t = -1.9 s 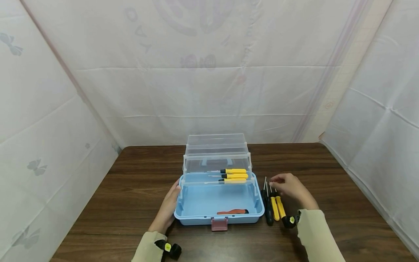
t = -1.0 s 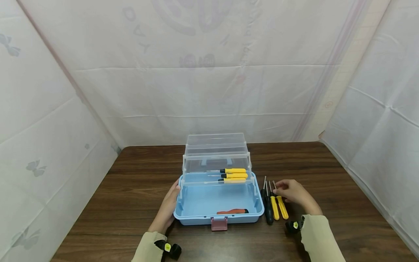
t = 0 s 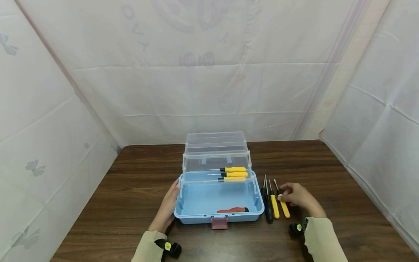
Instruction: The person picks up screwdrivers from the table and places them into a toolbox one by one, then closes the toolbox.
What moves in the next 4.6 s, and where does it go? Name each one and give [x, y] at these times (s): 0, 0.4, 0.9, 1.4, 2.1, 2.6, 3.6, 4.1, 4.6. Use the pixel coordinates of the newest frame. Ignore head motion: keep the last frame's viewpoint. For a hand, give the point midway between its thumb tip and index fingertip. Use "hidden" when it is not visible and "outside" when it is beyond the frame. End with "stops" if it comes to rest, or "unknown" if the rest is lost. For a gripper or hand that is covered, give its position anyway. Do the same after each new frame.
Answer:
yellow and black screwdriver: [283, 202] [284, 201] [285, 201] [287, 200] [287, 199] [286, 198] [285, 191] [282, 185] [279, 179]
right hand: [276, 195] [277, 195] [278, 196] [278, 196] [278, 196] [277, 196] [275, 188] [272, 183] [269, 177]

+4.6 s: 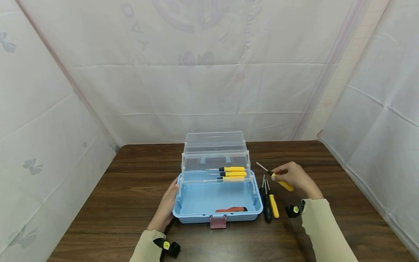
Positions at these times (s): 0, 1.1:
yellow and black screwdriver: [278, 179] [265, 169]
right hand: [268, 177] [255, 166]

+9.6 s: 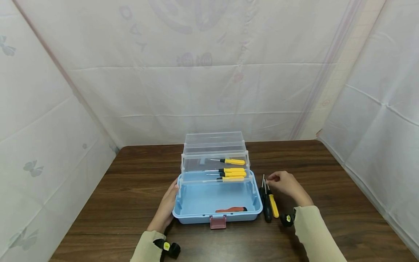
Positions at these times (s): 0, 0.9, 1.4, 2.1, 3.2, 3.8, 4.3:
right hand: [263, 182] [267, 194] [267, 196] [268, 197] [270, 197] stops

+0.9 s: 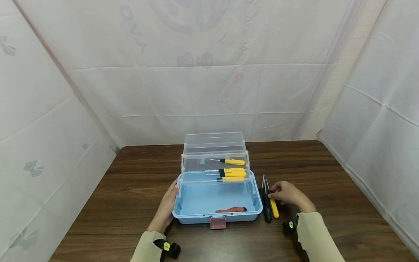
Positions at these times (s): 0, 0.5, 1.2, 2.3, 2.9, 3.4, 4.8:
yellow and black screwdriver: [273, 201] [273, 201] [274, 201] [278, 201] [279, 200] [280, 199] [278, 190]

